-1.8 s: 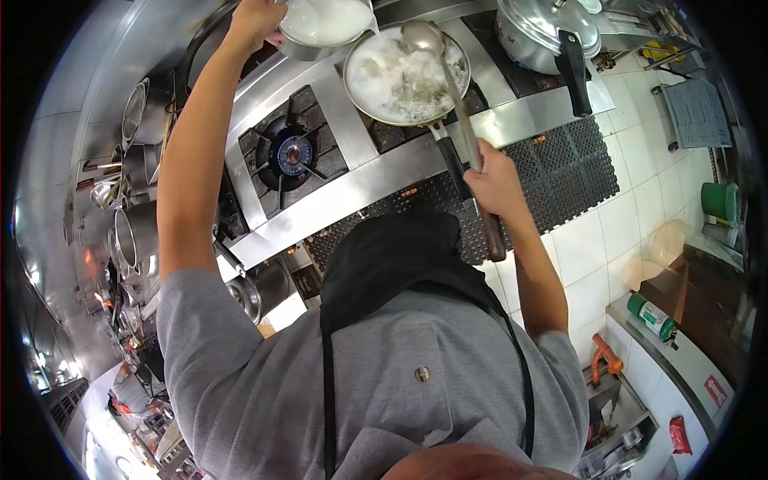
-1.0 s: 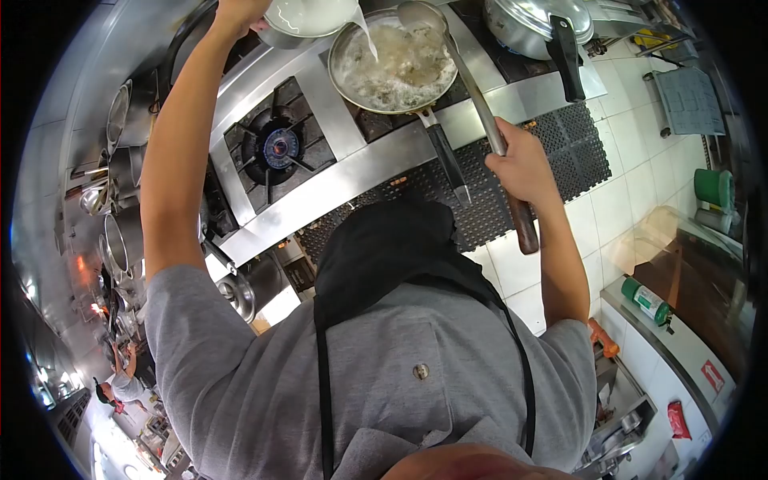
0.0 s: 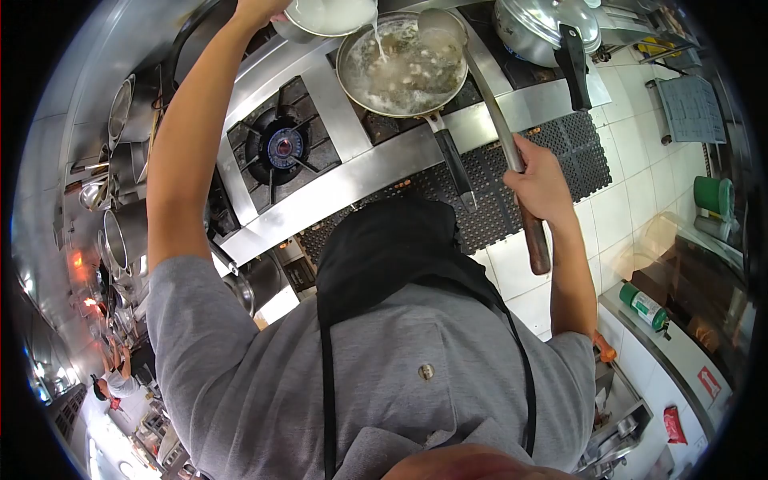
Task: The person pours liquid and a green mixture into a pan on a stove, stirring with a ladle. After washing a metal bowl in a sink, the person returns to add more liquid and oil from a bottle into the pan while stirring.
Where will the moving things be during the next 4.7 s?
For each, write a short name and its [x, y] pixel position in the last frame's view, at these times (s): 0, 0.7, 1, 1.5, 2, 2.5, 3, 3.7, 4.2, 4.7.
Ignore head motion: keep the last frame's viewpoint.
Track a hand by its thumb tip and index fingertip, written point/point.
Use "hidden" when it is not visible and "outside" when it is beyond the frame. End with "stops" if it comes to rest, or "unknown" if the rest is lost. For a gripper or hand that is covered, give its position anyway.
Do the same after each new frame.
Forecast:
long ladle with wooden handle: [497, 118] [483, 129] [494, 111] [466, 128] [491, 111] [463, 131] [484, 110] [491, 138] [455, 127] [494, 134]
right hand: [508, 173]/[506, 150] [506, 180]/[495, 173] [510, 171]/[508, 133] [491, 169]/[477, 161] [501, 168]/[499, 134] [485, 168]/[473, 162] [495, 173]/[499, 138] [506, 187]/[495, 173] [464, 173]/[467, 139] [508, 183]/[495, 167]

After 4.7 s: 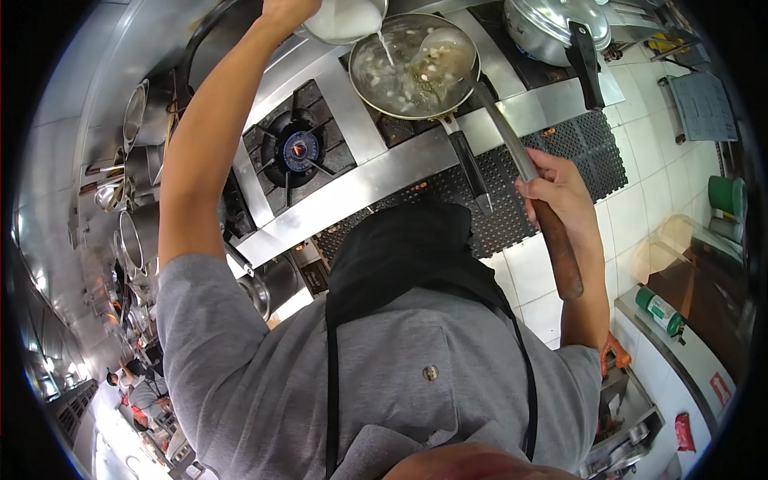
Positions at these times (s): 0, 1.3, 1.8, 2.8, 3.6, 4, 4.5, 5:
long ladle with wooden handle: [506, 134] [508, 108] [474, 128] [478, 139] [462, 142] [516, 133] [458, 137] [512, 121]
right hand: [521, 184]/[508, 168] [525, 165]/[514, 129] [500, 164]/[485, 156] [504, 177]/[484, 158] [469, 177]/[461, 164] [527, 185]/[517, 162] [469, 176]/[459, 162] [522, 179]/[515, 140]

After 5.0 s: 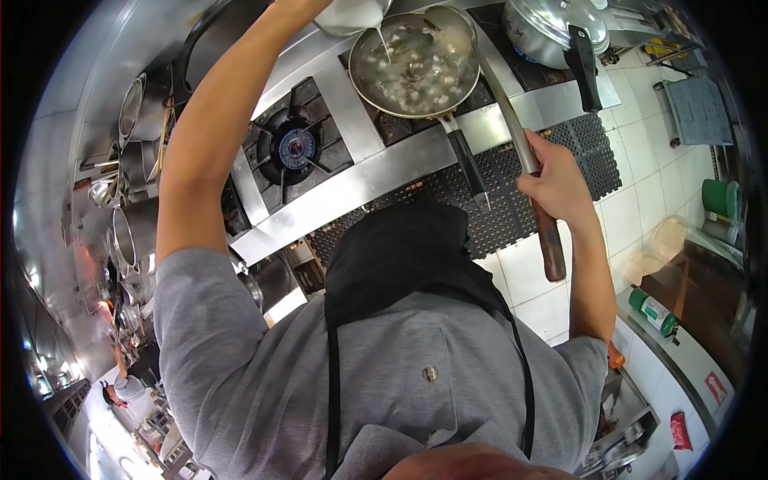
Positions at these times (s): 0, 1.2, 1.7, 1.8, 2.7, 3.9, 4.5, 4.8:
long ladle with wooden handle: [512, 120] [467, 117] [504, 139] [510, 134] [516, 140] [490, 126] [507, 152] [489, 114]
right hand: [522, 177]/[516, 139] [474, 165]/[476, 133] [518, 183]/[505, 159] [517, 183]/[508, 150] [525, 187]/[513, 159] [497, 166]/[494, 129] [515, 190]/[503, 177] [500, 164]/[500, 124]

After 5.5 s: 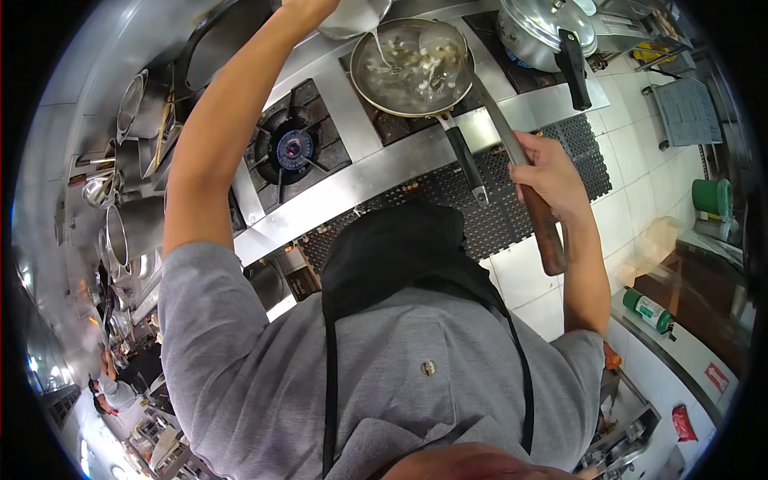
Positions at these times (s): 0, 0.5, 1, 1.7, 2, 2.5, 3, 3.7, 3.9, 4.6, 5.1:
small steel pot: [353, 16] [359, 14] [334, 22] [189, 121] [143, 215] [129, 270] [163, 260] stops
long ladle with wooden handle: [503, 127] [438, 129] [494, 116] [471, 132] [459, 114] [407, 142] [404, 125] [401, 135] [449, 121] [460, 126] [510, 126]
left hand: outside outside [286, 1]/outside [166, 162]/[164, 161] [137, 252]/[135, 247] [137, 294]/[140, 292] [167, 257]/[172, 257] [162, 286]/[165, 288] [191, 270]/[191, 271] [303, 305]/[304, 308] [318, 318]/[320, 321]
right hand: [509, 167]/[499, 154] [441, 168]/[437, 157] [503, 163]/[496, 141] [500, 158]/[477, 149] [465, 163]/[465, 141] [413, 160]/[413, 145] [412, 155]/[423, 148] [435, 150]/[400, 142] [485, 136]/[454, 136] [470, 172]/[463, 154] [543, 168]/[521, 141]

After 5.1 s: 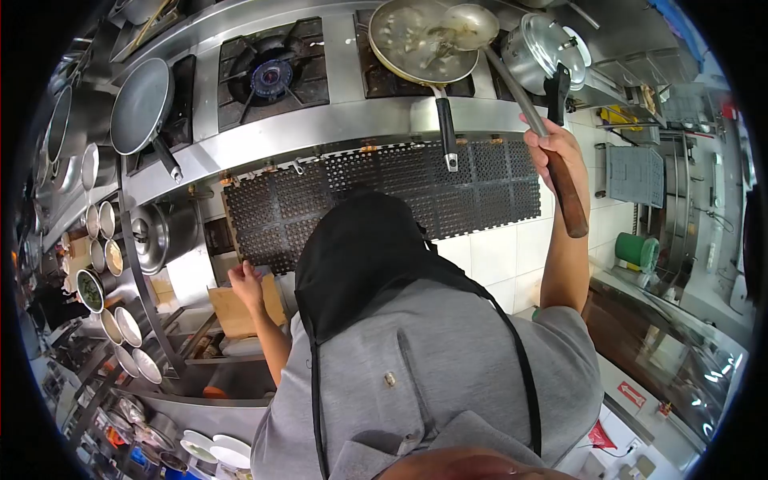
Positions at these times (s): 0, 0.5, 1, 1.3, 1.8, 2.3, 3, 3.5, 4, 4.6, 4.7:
long ladle with wooden handle: [522, 100] [480, 92] [451, 93] [514, 102] [518, 70] [511, 109] [540, 86] [474, 95] [535, 88] [489, 97] [507, 93]
left hand: [244, 260]/[244, 264] [245, 322]/[248, 325] [249, 304]/[251, 307] [282, 241]/[279, 244] [460, 125]/[458, 134] [460, 126]/[455, 134] [459, 127]/[454, 136] [453, 127]/[447, 134] [451, 128]/[446, 135] [359, 155]/[370, 154] [358, 151]/[366, 146]
right hand: [542, 135]/[522, 116] [476, 131]/[475, 115] [484, 112]/[447, 99] [543, 124]/[517, 116] [538, 99]/[526, 72] [527, 138]/[513, 128] [552, 115]/[536, 97] [490, 123]/[475, 110] [558, 119]/[538, 104] [519, 122]/[494, 110] [548, 117]/[517, 108]

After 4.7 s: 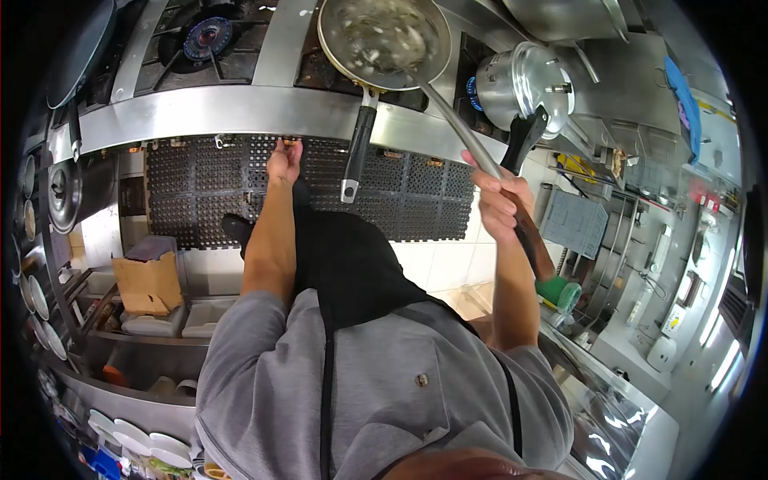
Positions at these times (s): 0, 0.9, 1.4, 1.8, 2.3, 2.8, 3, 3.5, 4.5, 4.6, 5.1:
long ladle with wooden handle: [463, 132] [504, 123] [439, 110] [424, 84] [406, 111] hidden hidden hidden hidden hidden hidden
left hand: [276, 141]/[286, 138] [280, 150]/[288, 153] [144, 298]/[151, 295] outside [238, 457]/[237, 449] [245, 470]/[246, 464] [244, 469]/[246, 462] [226, 474]/[216, 467] [218, 468]/[210, 457] [225, 469]/[216, 459] [247, 479]/[227, 462]
right hand: [506, 179]/[468, 155] [487, 198]/[495, 157] [428, 172]/[428, 162] [412, 138]/[416, 132] [407, 161]/[421, 144] [224, 174]/[219, 135] [163, 439]/[149, 446] [250, 468]/[232, 475] [229, 474]/[231, 474] [228, 468]/[226, 470] [233, 464]/[231, 464]

